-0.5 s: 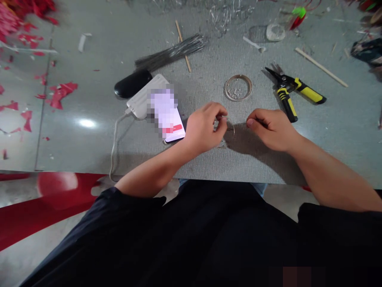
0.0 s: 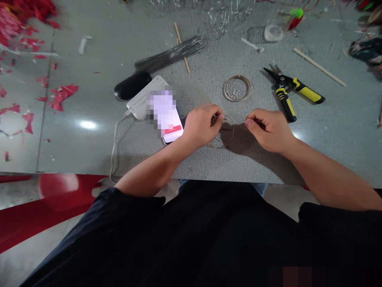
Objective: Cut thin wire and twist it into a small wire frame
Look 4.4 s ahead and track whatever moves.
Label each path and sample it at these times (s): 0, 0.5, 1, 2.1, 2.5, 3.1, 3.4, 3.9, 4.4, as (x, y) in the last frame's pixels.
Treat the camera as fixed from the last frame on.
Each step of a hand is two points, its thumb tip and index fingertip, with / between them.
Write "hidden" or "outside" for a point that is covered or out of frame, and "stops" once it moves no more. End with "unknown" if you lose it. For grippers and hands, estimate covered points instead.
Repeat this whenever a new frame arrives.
small thin wire frame: (223, 132) (235, 135) (234, 138) (231, 132) (228, 133) (226, 129) (228, 128) (227, 128) (230, 128)
left hand: (219, 116)/(220, 120) (229, 124)/(228, 130) (231, 124)/(230, 130) (229, 123)/(233, 119) (227, 122)/(231, 121) (224, 114)/(224, 117) (225, 114)/(224, 116) (223, 115)/(225, 116) (226, 116)/(229, 115)
right hand: (242, 120)/(242, 127) (242, 126)/(241, 128) (239, 130)/(241, 134) (237, 123)/(244, 135) (247, 116)/(241, 138) (251, 113)/(257, 123) (245, 122)/(251, 129) (241, 127)/(247, 124) (246, 123)/(252, 132)

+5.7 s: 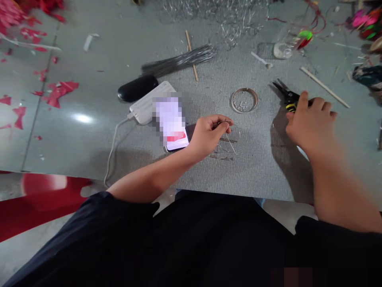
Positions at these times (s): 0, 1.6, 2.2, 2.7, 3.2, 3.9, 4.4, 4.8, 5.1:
yellow and black snips: (294, 99) (259, 126) (255, 125) (253, 124) (255, 123) (259, 121) (256, 125) (255, 122) (256, 122)
small thin wire frame: (226, 141) (220, 144) (220, 139) (220, 136) (222, 135) (224, 134) stops
left hand: (225, 124)/(231, 126) (226, 134)/(223, 139) (228, 124)/(219, 132) (226, 120)/(220, 126) unknown
right hand: (290, 116)/(307, 91) (265, 123)/(259, 119) (259, 126)/(256, 114) (255, 131)/(253, 109) (262, 127)/(258, 106) (265, 126)/(260, 105) (263, 128)/(258, 107) (261, 124)/(260, 105) (263, 122)/(259, 105)

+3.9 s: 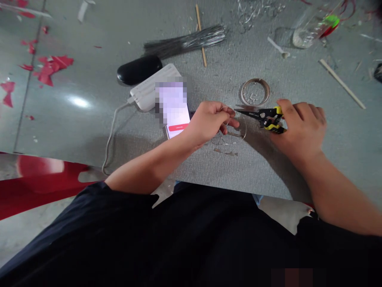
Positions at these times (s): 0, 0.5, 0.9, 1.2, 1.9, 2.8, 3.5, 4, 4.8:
yellow and black snips: (269, 117) (265, 121) (264, 118) (265, 118) (262, 118) (262, 119) (288, 102) (306, 97) (309, 99)
small thin wire frame: (232, 128) (231, 127) (231, 127) (230, 126) (228, 128) (230, 129) (232, 127) (235, 127) (236, 136)
right hand: (274, 122)/(272, 100) (272, 124)/(269, 102) (270, 120)/(271, 100) (273, 118)/(270, 99) (273, 119)/(269, 100) (272, 120)/(267, 107) (274, 116)/(290, 99) (290, 109)/(313, 87) (242, 147)/(240, 151)

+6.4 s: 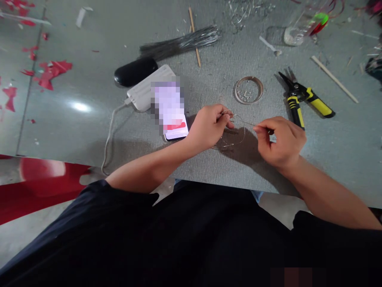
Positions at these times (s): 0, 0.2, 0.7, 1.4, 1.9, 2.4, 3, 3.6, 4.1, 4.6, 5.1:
yellow and black snips: (300, 93) (300, 93) (300, 93) (300, 93) (300, 93) (300, 93) (300, 93) (300, 93) (300, 93) (300, 93) (294, 101)
small thin wire frame: (231, 131) (231, 131) (231, 134) (237, 135) (238, 138) (239, 141) (242, 138) (247, 144) (249, 153) (245, 152) (235, 140)
left hand: (230, 117)/(230, 120) (230, 118)/(230, 120) (233, 123)/(235, 125) (233, 119)/(232, 126) (235, 125)/(233, 134) (235, 129)/(231, 140) (232, 138)/(244, 142) (250, 140)/(253, 132) (257, 144)/(252, 144) (251, 142)/(252, 146) (242, 127)/(244, 131)
right hand: (256, 129)/(256, 130) (255, 125)/(256, 130) (254, 124)/(253, 131) (243, 127)/(248, 129) (239, 136)/(248, 134) (240, 134)/(246, 135) (238, 138)/(245, 139) (247, 136)/(255, 134) (257, 147)/(254, 148) (250, 145)/(249, 146) (275, 107)/(286, 92)

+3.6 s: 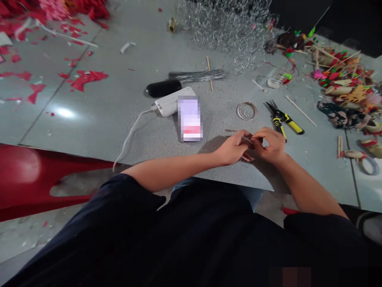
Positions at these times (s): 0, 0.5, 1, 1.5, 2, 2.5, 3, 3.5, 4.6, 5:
yellow and black snips: (280, 116) (280, 116) (280, 116) (278, 121) (280, 115) (261, 119) (257, 119) (255, 120) stops
small thin wire frame: (247, 148) (250, 155) (247, 154) (237, 146) (236, 140) (234, 134) (232, 136) (232, 137) stops
left hand: (249, 145)/(252, 139) (255, 148)/(252, 147) (250, 147)/(252, 150) (243, 136)/(245, 139) (242, 127)/(244, 131) (239, 123)/(240, 129) (237, 124)/(237, 130) (239, 128)/(235, 132) (237, 129)/(233, 133) (235, 129)/(231, 132)
right hand: (248, 142)/(252, 142) (255, 151)/(253, 151) (250, 149)/(250, 149) (266, 124)/(272, 115) (276, 116)/(288, 106) (265, 123)/(260, 112) (264, 121)/(258, 110) (261, 123)/(255, 113) (260, 124)/(254, 114) (254, 126)/(251, 117)

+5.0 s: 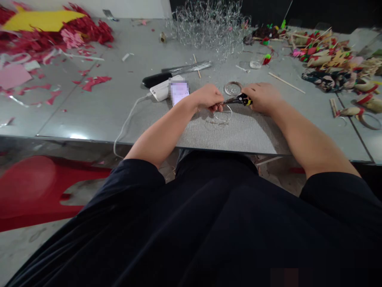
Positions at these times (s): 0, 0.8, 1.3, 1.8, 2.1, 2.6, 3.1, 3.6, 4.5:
yellow and black snips: (244, 99) (242, 98) (257, 83) (283, 84) (280, 83) (273, 84) (276, 88) stops
small thin wire frame: (221, 113) (221, 112) (221, 107) (225, 102) (223, 100) (222, 108) (226, 110) (227, 109) (234, 101)
left hand: (225, 103)/(222, 106) (225, 102)/(219, 105) (225, 95)/(224, 98) (227, 92)/(227, 96) (228, 89)/(225, 94) (229, 101)/(227, 102) (230, 106)/(231, 108) (230, 105)/(231, 107) (235, 101)/(233, 95)
right hand: (245, 104)/(240, 96) (242, 102)/(240, 94) (254, 89)/(257, 74) (272, 88)/(286, 80) (271, 90)/(285, 82) (262, 87)/(267, 78) (231, 110)/(230, 108) (232, 106)/(231, 109) (238, 92)/(236, 92)

